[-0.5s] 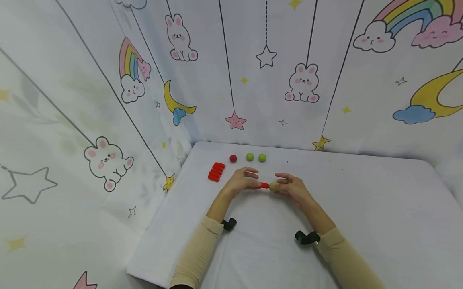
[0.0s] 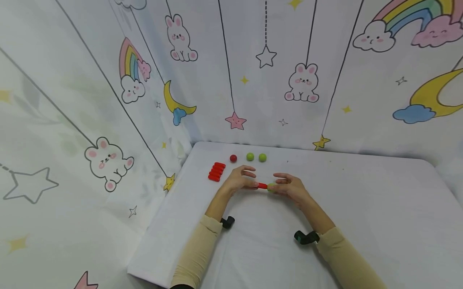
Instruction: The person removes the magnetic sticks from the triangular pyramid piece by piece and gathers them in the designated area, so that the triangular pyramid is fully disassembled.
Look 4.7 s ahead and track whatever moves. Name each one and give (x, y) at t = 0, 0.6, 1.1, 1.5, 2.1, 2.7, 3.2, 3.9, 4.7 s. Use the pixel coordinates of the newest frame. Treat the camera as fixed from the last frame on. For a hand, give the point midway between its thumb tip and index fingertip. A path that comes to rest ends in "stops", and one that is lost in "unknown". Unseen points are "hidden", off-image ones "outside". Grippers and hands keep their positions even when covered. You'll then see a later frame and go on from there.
red magnetic stick: (261, 185) (248, 180) (239, 177) (222, 179) (214, 181) stops
light green magnetic ball: (271, 187) (274, 187) (272, 187) (273, 187) (272, 188) (272, 188) (273, 181) (273, 160) (272, 159)
left hand: (258, 177) (245, 171) (236, 169) (218, 171) (208, 174) (207, 176) (207, 170) (211, 169) (212, 169)
right hand: (274, 182) (276, 181) (275, 182) (276, 181) (274, 183) (274, 183) (275, 175) (275, 156) (273, 157)

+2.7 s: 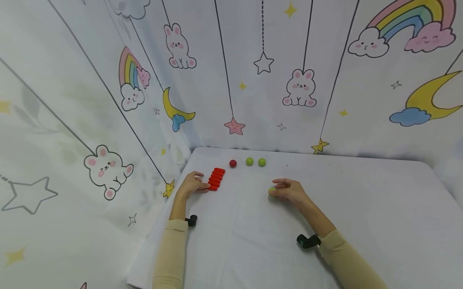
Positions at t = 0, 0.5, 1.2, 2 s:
light green magnetic ball: (272, 192) (273, 185) (273, 164) (271, 163)
right hand: (274, 187) (274, 179) (274, 161) (273, 161)

